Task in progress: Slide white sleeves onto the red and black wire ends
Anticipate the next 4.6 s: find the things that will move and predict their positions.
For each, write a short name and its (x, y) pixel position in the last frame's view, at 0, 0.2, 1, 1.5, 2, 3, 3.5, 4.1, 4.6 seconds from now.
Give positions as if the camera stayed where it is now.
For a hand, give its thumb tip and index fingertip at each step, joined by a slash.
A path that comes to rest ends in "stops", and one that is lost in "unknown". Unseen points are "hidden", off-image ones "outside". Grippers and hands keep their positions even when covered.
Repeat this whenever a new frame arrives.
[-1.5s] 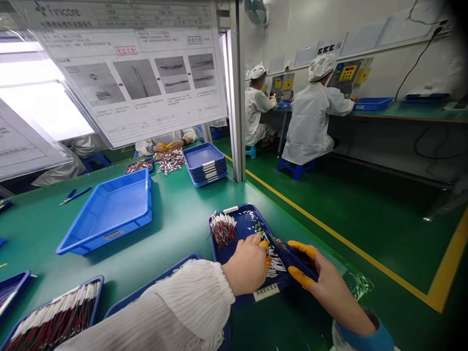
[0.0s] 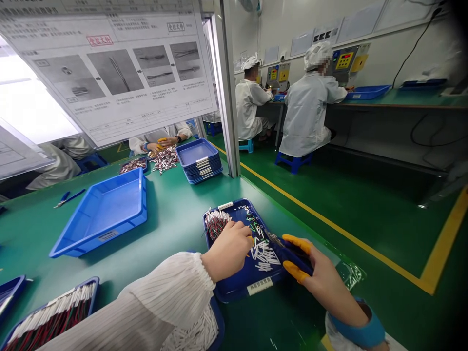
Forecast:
blue-handled cutting pliers: (290, 253) (289, 253) (289, 253) (289, 256) (290, 256) (305, 268) (268, 267) (261, 276) (260, 270)
left hand: (245, 250)/(248, 252) (244, 255)/(246, 260) (250, 253)/(254, 256) (254, 251)/(253, 256) (249, 247)/(251, 250) (246, 271)/(248, 264) (256, 271)/(255, 245) (256, 265)/(248, 240) (254, 262)/(248, 238)
right hand: (284, 256)/(282, 238) (285, 256)/(282, 238) (284, 258)/(281, 238) (285, 259)/(280, 239) (286, 259)/(282, 239) (299, 272)/(291, 252) (259, 279)/(251, 251) (256, 277)/(249, 252) (260, 269)/(250, 245)

